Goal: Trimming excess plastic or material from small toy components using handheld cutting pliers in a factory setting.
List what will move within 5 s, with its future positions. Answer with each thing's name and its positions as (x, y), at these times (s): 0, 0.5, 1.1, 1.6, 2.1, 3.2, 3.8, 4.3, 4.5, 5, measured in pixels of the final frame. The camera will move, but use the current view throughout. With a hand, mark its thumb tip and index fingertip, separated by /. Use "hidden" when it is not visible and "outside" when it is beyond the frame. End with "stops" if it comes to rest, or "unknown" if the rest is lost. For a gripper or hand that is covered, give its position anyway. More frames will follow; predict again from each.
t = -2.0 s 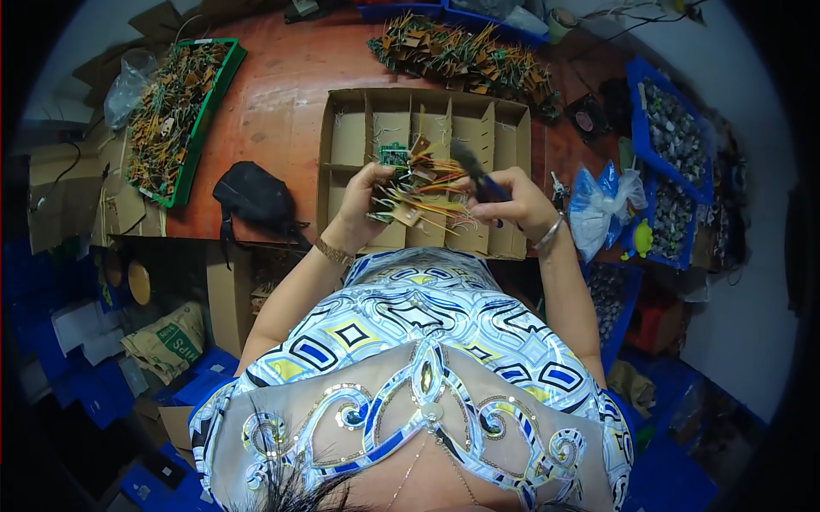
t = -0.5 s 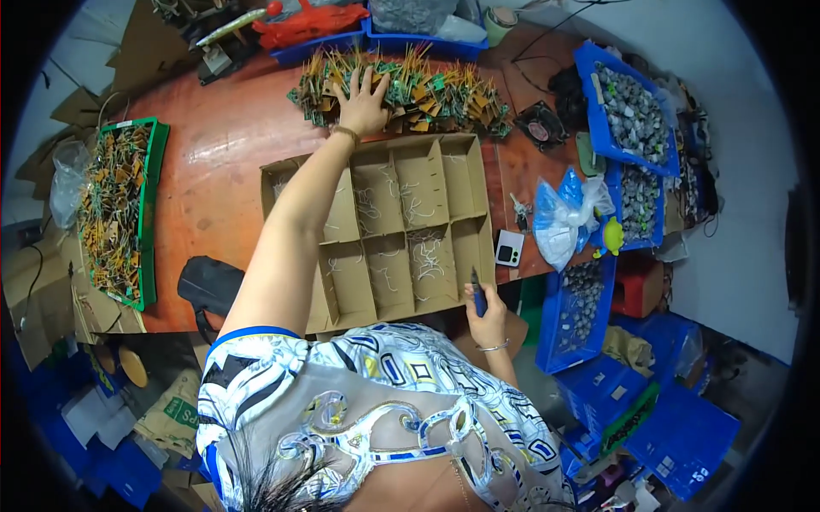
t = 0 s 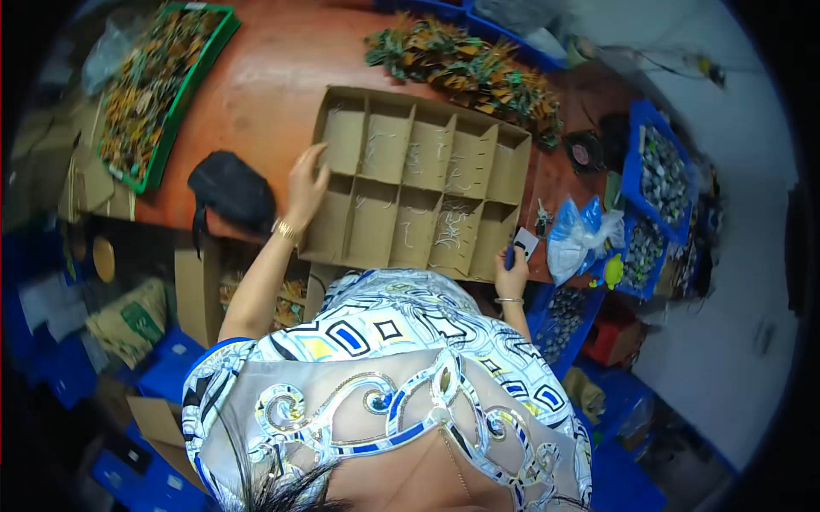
blue-handled cutting pliers: (510, 253) (531, 246) (540, 249) (398, 276) (376, 262) (278, 275) (256, 300) (233, 302) (222, 290) (417, 265)
divided cardboard tray of wired circuit boards: (266, 301) (266, 301) (266, 301) (263, 316) (277, 298) (242, 311) (248, 332) (231, 333) (217, 333) (205, 285)
left hand: (328, 162)/(328, 145) (302, 253)/(301, 245) (296, 264)/(295, 264) (284, 249)/(279, 245) (292, 240)/(288, 237) (255, 273)/(259, 274) (293, 365)/(297, 363) (311, 351)/(309, 335) (304, 363)/(305, 346) (230, 350)/(230, 336)
right hand: (501, 255)/(509, 251) (516, 254)/(523, 247) (530, 252)/(542, 244) (394, 280)/(398, 265) (385, 266)/(378, 255) (282, 292)/(272, 277) (270, 307)/(263, 292) (252, 316)/(241, 305) (247, 314)/(230, 303) (391, 294)/(376, 256)

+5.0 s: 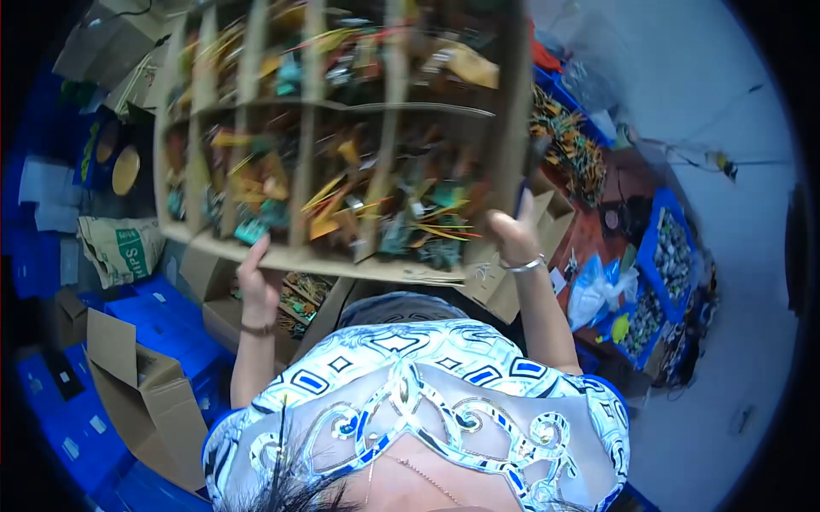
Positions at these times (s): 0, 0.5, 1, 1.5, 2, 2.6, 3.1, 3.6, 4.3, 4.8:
blue-handled cutting pliers: (521, 198) (531, 264) (534, 299) (528, 307) (521, 304) (551, 309) (530, 239) (550, 226) (535, 206) (559, 256)
divided cardboard tray of wired circuit boards: (343, 122) (473, 210) (468, 208) (469, 214) stops
bunch of wired circuit boards: hidden (565, 226) (565, 226) (565, 226) (541, 231) (550, 242) (550, 190) (542, 216) (544, 193) (531, 202)
left hand: (266, 242)/(272, 230) (428, 257)/(424, 263) (376, 159)/(375, 157) (380, 157)/(369, 138) (554, 213)/(560, 209) (564, 241)/(556, 225) (540, 196)/(547, 180) (544, 211)/(542, 202) (552, 200)/(552, 176) (524, 183)/(523, 176)
right hand: (490, 219)/(486, 186) (536, 315)/(540, 297) (521, 303)/(528, 291) (516, 313)/(526, 300) (511, 312)/(527, 302) (537, 306)/(546, 307) (520, 252)/(532, 251) (543, 233)/(558, 230) (516, 214)/(529, 204) (550, 282)/(570, 248)

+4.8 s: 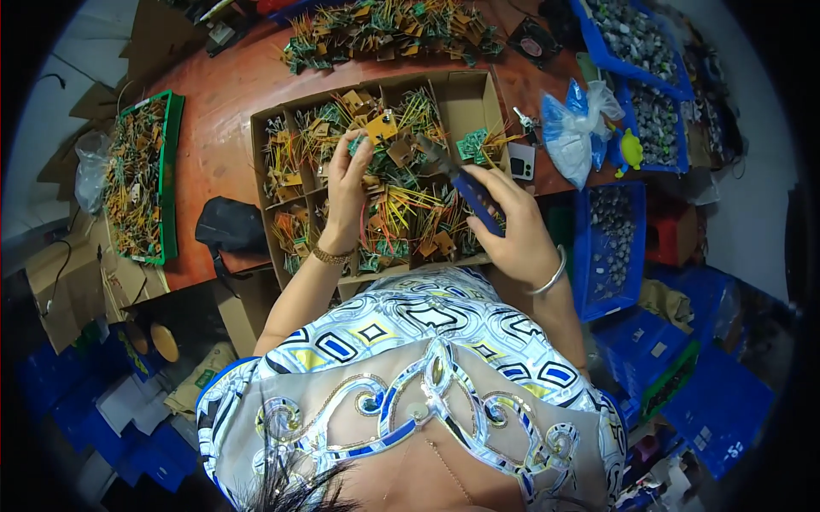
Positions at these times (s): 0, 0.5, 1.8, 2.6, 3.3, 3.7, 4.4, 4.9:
blue-handled cutting pliers: (464, 186) (462, 183) (497, 153) (471, 199) (466, 193) (453, 141) (462, 153) (499, 97)
bunch of wired circuit boards: (384, 164) (420, 201) (433, 187) (414, 163) (415, 168) (415, 181) (429, 185) (405, 124)
left hand: (371, 144)/(371, 132) (407, 162)/(430, 154) (433, 212)/(425, 153) (418, 205)/(406, 150) (418, 204)/(410, 153) (418, 199)/(408, 142) (430, 156)/(434, 142) (386, 114)/(395, 102)
right hand: (474, 220)/(470, 167) (447, 192)/(448, 165) (463, 172)/(480, 152) (516, 225)/(501, 177) (511, 207)/(500, 173) (451, 170)/(458, 151) (450, 159)/(459, 145) (473, 113)/(491, 102)

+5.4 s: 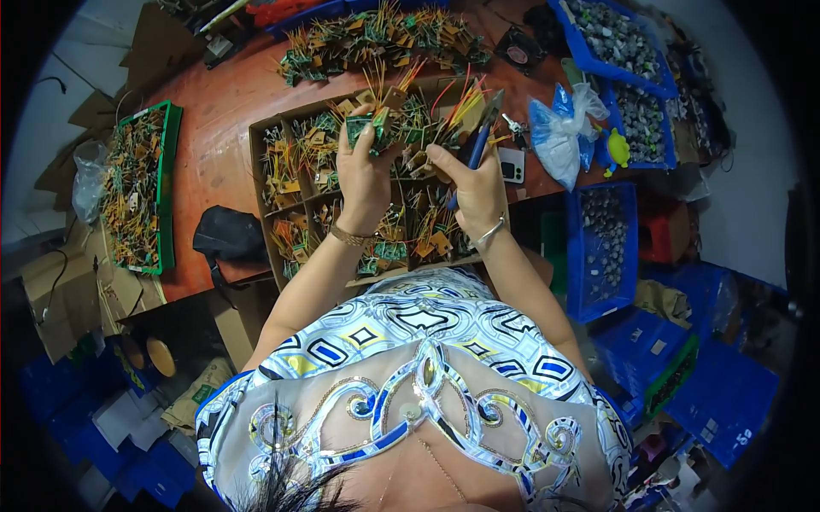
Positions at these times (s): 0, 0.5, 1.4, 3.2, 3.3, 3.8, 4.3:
blue-handled cutting pliers: (478, 143) (466, 143) (452, 181) (458, 177) (458, 176) (427, 163) (473, 142)
bunch of wired circuit boards: (395, 131) (398, 134) (398, 136) (420, 150) (420, 150) (416, 140) (362, 107)
left hand: (375, 128)/(377, 108) (382, 128)/(392, 118) (387, 140)/(398, 142) (393, 137)/(412, 139) (392, 136)/(412, 138) (390, 129)/(413, 136) (337, 102)/(354, 99)
right hand: (435, 147)/(445, 139) (447, 169)/(451, 148) (481, 208)/(482, 161) (473, 200)/(467, 178) (473, 201)/(467, 178) (436, 165)/(442, 146) (459, 133)/(472, 126)

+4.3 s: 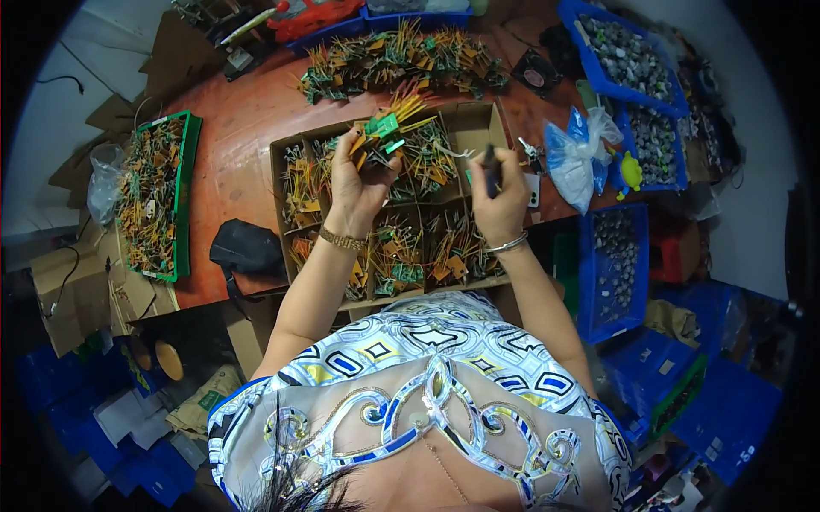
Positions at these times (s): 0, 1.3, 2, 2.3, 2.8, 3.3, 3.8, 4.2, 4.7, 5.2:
blue-handled cutting pliers: (491, 172) (527, 178) (507, 159) (521, 178) (467, 187) (448, 198) (470, 220) (473, 219) (473, 216) (487, 211)
bunch of wired circuit boards: (383, 132) (322, 69) hidden hidden hidden hidden hidden hidden hidden hidden
bunch of green wired circuit boards: (484, 172) (484, 172) (488, 171) (475, 177) (428, 207) (433, 207) (416, 179) (415, 170) (419, 174) (415, 184)
left hand: (359, 126)/(376, 123) (338, 70)/(316, 60) (401, 177)/(377, 154) (375, 175)/(370, 154) (404, 190)/(415, 180) (420, 183)/(421, 174) (410, 177)/(393, 162) (427, 191)/(391, 160) (432, 202)/(392, 168) (412, 189)/(396, 163)
right hand: (477, 162)/(490, 156) (512, 186)/(520, 175) (499, 174)/(514, 162) (495, 185)/(509, 173) (452, 210)/(466, 191) (455, 208)/(464, 189) (487, 239)/(488, 210) (495, 238)/(495, 203) (503, 236)/(496, 203) (485, 235)/(480, 220)

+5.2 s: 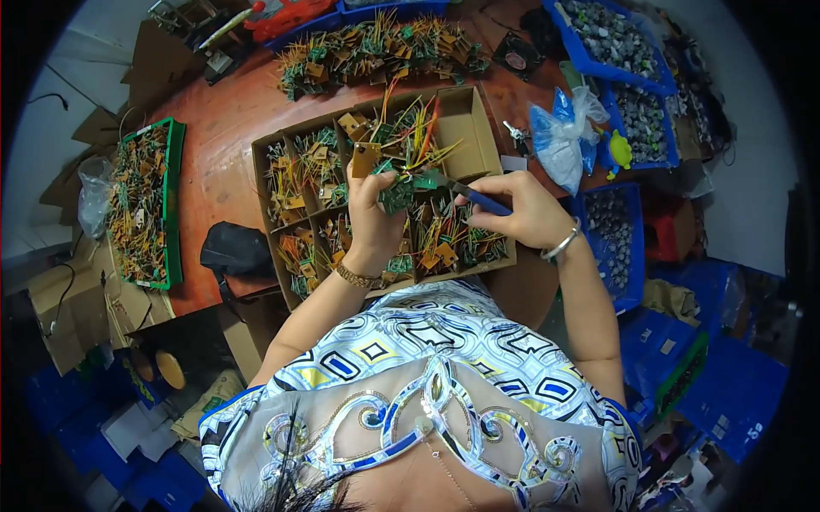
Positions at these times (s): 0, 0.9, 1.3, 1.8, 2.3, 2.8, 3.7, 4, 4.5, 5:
blue-handled cutting pliers: (474, 196) (443, 193) (482, 138) (463, 181) (466, 185) (465, 182) (464, 131) (480, 147) (503, 147) (470, 158)
bunch of green wired circuit boards: (398, 173) (394, 157) (375, 131) (402, 161) (411, 172) (412, 179) (412, 197) (410, 193) (330, 30) (346, 58)
left hand: (395, 178)/(378, 153) (392, 141)/(382, 140) (383, 145)/(360, 122) (406, 184)/(395, 158) (403, 199)/(408, 166) (407, 204)/(411, 174) (415, 219)/(422, 191) (400, 209)/(420, 191) (358, 45)/(345, 28) (361, 94)/(359, 83)
right hand: (473, 221)/(467, 206) (423, 180)/(433, 173) (471, 152)/(482, 140) (492, 197)/(485, 170) (509, 203)/(496, 170) (510, 196)/(493, 171) (435, 164)/(444, 154) (459, 135)/(473, 131) (483, 150)/(493, 149) (454, 161)/(461, 158)

